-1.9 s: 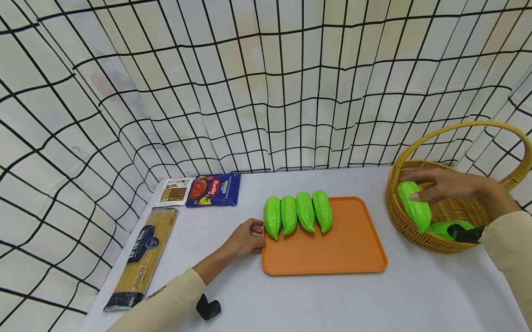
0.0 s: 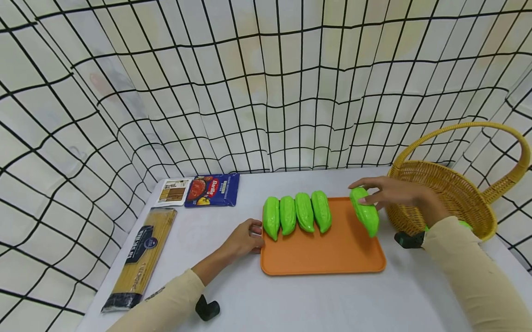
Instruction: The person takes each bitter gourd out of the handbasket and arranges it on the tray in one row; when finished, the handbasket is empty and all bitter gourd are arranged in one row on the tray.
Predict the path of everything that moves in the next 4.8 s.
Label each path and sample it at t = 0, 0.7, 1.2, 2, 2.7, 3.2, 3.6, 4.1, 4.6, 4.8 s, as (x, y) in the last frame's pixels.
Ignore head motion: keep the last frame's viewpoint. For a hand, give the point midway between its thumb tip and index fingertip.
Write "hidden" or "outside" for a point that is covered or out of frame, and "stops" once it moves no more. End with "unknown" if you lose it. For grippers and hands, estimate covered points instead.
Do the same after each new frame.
green bitter gourd: (365, 211) (350, 207) (344, 212) (337, 215) stops
right hand: (343, 196) (331, 193) (325, 197) (319, 200) (324, 195) (335, 193) (356, 198) (390, 194) (407, 198) (411, 201)

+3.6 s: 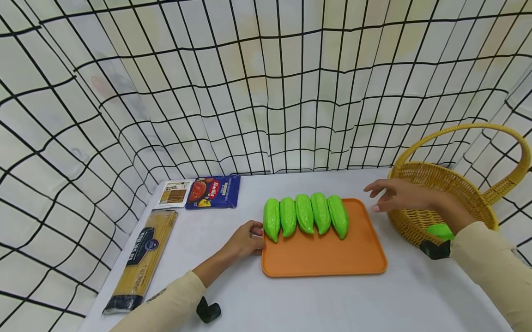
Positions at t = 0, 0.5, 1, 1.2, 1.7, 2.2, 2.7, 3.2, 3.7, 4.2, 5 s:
green bitter gourd: (443, 231) (443, 231) (443, 231) (443, 231) (443, 231) (446, 220) (443, 215) (443, 215) (441, 215) (441, 215) (434, 209)
right hand: (357, 199) (391, 195) (408, 199) (412, 202) (410, 208) (396, 200) (398, 188) (411, 191) (416, 201) (417, 204) (410, 195)

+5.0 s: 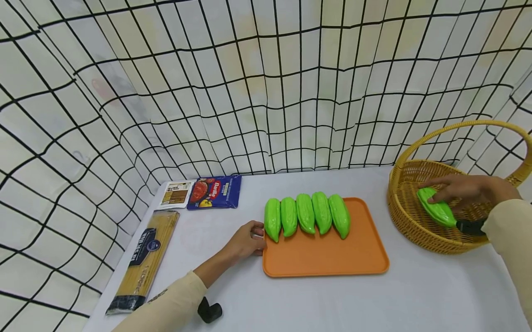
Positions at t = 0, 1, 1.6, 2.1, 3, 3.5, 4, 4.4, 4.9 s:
green bitter gourd: (437, 207) (435, 207) (435, 209) (426, 210) (406, 213) (389, 209) (377, 208) (368, 206) (361, 209)
right hand: (412, 193) (408, 191) (407, 192) (400, 192) (379, 197) (365, 194) (355, 193) (347, 192) (340, 196)

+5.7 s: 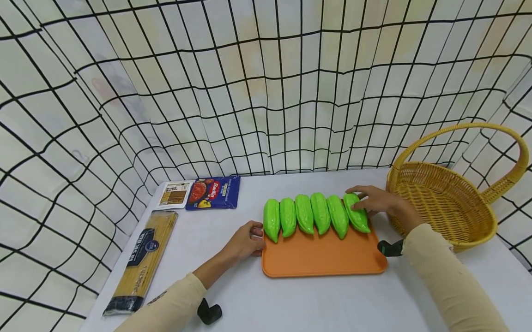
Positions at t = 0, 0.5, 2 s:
left hand: (256, 235) (255, 235) (244, 224)

